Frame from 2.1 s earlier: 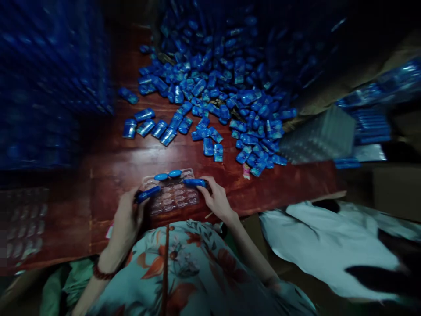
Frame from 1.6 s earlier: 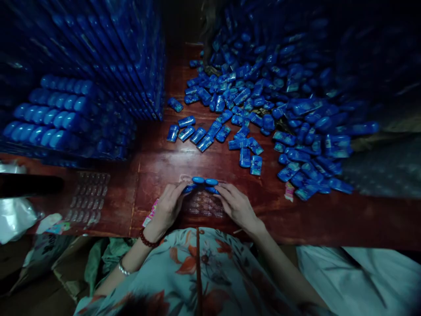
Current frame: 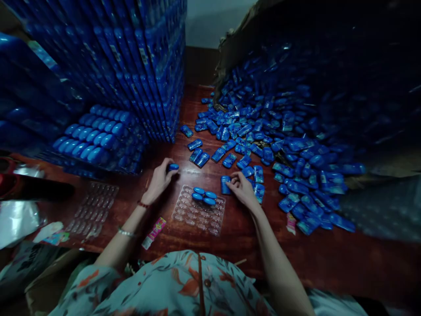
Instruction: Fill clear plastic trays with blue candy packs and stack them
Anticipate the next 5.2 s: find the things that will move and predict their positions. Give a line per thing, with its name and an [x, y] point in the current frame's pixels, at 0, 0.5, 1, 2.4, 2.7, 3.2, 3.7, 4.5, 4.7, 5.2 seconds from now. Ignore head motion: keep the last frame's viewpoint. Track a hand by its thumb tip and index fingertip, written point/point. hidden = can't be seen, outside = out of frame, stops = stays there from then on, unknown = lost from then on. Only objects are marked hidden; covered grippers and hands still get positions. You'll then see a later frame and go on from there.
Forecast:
blue candy pack: [173, 167] [192, 201] [197, 203] stops
blue candy pack: [226, 184] [222, 183] [216, 204] [209, 205] stops
blue candy pack: [196, 155] [196, 155] [196, 155] [188, 156] [175, 206] [192, 213] [197, 211] [195, 206] stops
blue candy pack: [203, 160] [203, 160] [203, 160] [209, 163] [229, 215] [210, 217] [211, 213] [209, 209] stops
blue candy pack: hidden hidden hidden hidden hidden hidden hidden [220, 148] [220, 149] [165, 181]
blue candy pack: hidden hidden hidden hidden hidden hidden hidden [248, 172] [251, 175] [217, 218]
left hand: [177, 171]/[176, 165] [187, 204]/[195, 199] [190, 208]/[199, 206] [189, 160]/[191, 153] [175, 202]/[172, 196] [184, 216]/[194, 210] [189, 217]/[200, 210] [219, 154]/[216, 143] [220, 158]/[222, 145] [166, 183]/[160, 177]
right hand: [227, 182]/[230, 176] [219, 188]/[221, 176] [221, 212]/[222, 203] [208, 163]/[211, 157] [233, 210]/[232, 204] [215, 219]/[205, 216] [213, 215]/[203, 207] [239, 173]/[248, 167] [239, 175]/[247, 170] [218, 219]/[214, 211]

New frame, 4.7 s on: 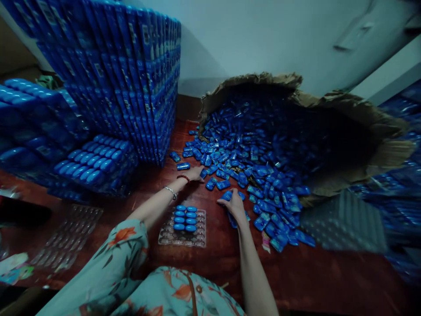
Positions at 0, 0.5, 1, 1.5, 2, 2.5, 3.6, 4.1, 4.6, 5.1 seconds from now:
blue candy pack: [203, 174] [155, 200] [170, 229] [179, 227] [181, 221] stops
blue candy pack: [227, 196] [197, 232] [188, 234] [194, 230] [191, 227] [195, 218] stops
blue candy pack: [183, 166] [183, 166] [183, 166] [183, 166] [183, 166] [186, 167] [172, 235] [169, 235] [182, 229] [181, 230]
blue candy pack: hidden [211, 184] [211, 184] [211, 184] [211, 184] [210, 188] [217, 220] [209, 242] [207, 241] [192, 230]
left hand: [204, 182]/[205, 170] [155, 203]/[149, 198] [167, 240]/[177, 231] [178, 239]/[185, 235] [173, 232]/[183, 224] [186, 168]/[188, 165] [170, 232]/[169, 228] [165, 243]/[166, 235] [172, 242]/[184, 232] [173, 239]/[186, 231]
right hand: [219, 197]/[227, 192] [200, 238]/[197, 230] [198, 240]/[188, 235] [196, 238]/[188, 231] [202, 229]/[196, 220] [208, 188]/[212, 183] [220, 221]/[221, 216] [218, 250]/[213, 241] [211, 246]/[214, 238] [204, 237]/[192, 231]

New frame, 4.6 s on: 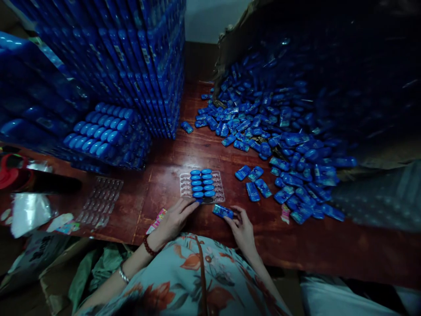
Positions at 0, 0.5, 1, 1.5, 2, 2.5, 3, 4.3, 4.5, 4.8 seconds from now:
blue candy pack: [198, 201] [197, 202] [196, 195] [200, 194] [204, 194] stops
blue candy pack: [223, 212] [208, 202] [210, 200] [213, 198] stops
blue candy pack: hidden hidden hidden hidden [232, 137] [223, 139] [192, 157] [195, 167] stops
blue candy pack: [243, 173] [243, 173] [243, 173] [243, 173] [235, 171] [240, 179] [229, 173] stops
blue candy pack: [187, 127] [187, 127] [187, 127] [187, 127] [187, 127] [187, 127] [187, 127] [187, 127] [188, 137] [189, 151]
blue candy pack: hidden hidden hidden hidden hidden hidden hidden [240, 142] [234, 151] [248, 175]
left hand: [189, 212]/[200, 204] [190, 209]/[202, 202] [190, 203]/[203, 196] [217, 186]/[220, 171] [230, 145]/[233, 140] [223, 142]/[225, 138] [191, 157]/[188, 153] [194, 133]/[196, 129] [196, 130]/[195, 126] [190, 148]/[190, 144]
right hand: [227, 216]/[230, 209] [221, 208]/[208, 202] [208, 206]/[200, 198] [245, 183]/[240, 172] [241, 175]/[236, 168] [245, 178]/[245, 174] [232, 174]/[229, 171] [243, 148]/[243, 144] [237, 153]/[236, 151] [244, 176]/[244, 174]

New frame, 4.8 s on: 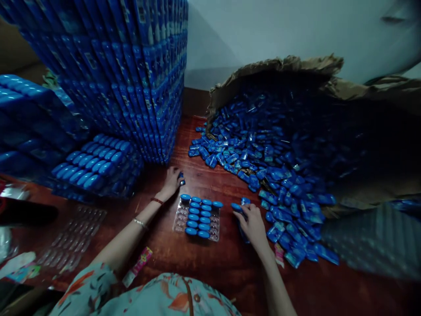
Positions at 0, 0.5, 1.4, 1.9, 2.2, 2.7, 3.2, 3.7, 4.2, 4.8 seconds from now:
blue candy pack: [181, 178] [169, 192] [183, 206] stops
blue candy pack: [237, 208] [218, 212] [216, 208] stops
blue candy pack: hidden hidden hidden [212, 161] [213, 160] [199, 179] [176, 187] [179, 212] [180, 210] [181, 209]
blue candy pack: [246, 205] [246, 205] [246, 205] [246, 204] [236, 203] [230, 202] [221, 219] [215, 216] stops
left hand: [182, 176]/[182, 172] [167, 192]/[166, 186] [179, 210]/[188, 207] [211, 166]/[211, 165] [214, 163]/[216, 158] [198, 182]/[200, 177] [178, 183]/[177, 181] [178, 214]/[179, 212] [180, 216]/[186, 214] [212, 248]/[226, 244]
right hand: [234, 209]/[234, 206] [226, 218]/[216, 207] [218, 215]/[210, 202] [246, 203]/[252, 203] [238, 208]/[242, 206] [230, 205]/[232, 199] [225, 223]/[223, 218] [223, 220]/[210, 212] [221, 222]/[214, 208] [246, 235]/[250, 229]

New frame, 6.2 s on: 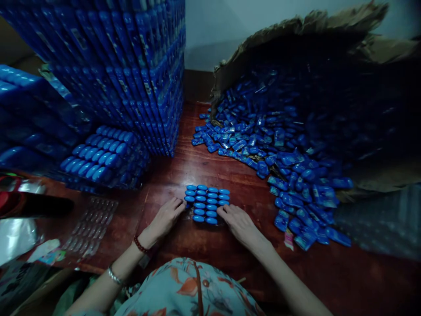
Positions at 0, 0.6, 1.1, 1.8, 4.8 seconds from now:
blue candy pack: [222, 210] [222, 220] stops
torn cardboard box of candy packs: [316, 97] [316, 97] [316, 97] [316, 97] [302, 111]
left hand: [181, 210]/[189, 206] [187, 197]/[194, 186] [213, 133]/[210, 128] [198, 134]/[199, 129] [194, 130]/[196, 130]
right hand: [232, 218]/[216, 212] [233, 199]/[229, 191] [234, 142]/[242, 135] [230, 143]/[227, 144] [209, 108]/[214, 104]

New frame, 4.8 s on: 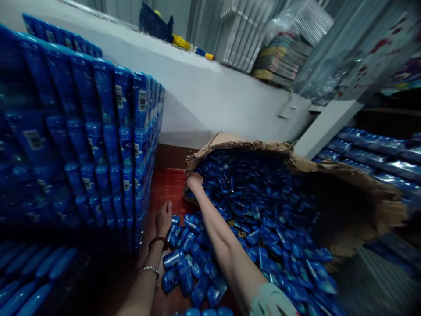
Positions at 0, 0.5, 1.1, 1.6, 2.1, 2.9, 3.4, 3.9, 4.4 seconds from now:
blue candy pack: hidden hidden hidden hidden hidden outside [166, 302] outside outside
blue candy pack: hidden hidden hidden hidden hidden hidden hidden [199, 278] outside

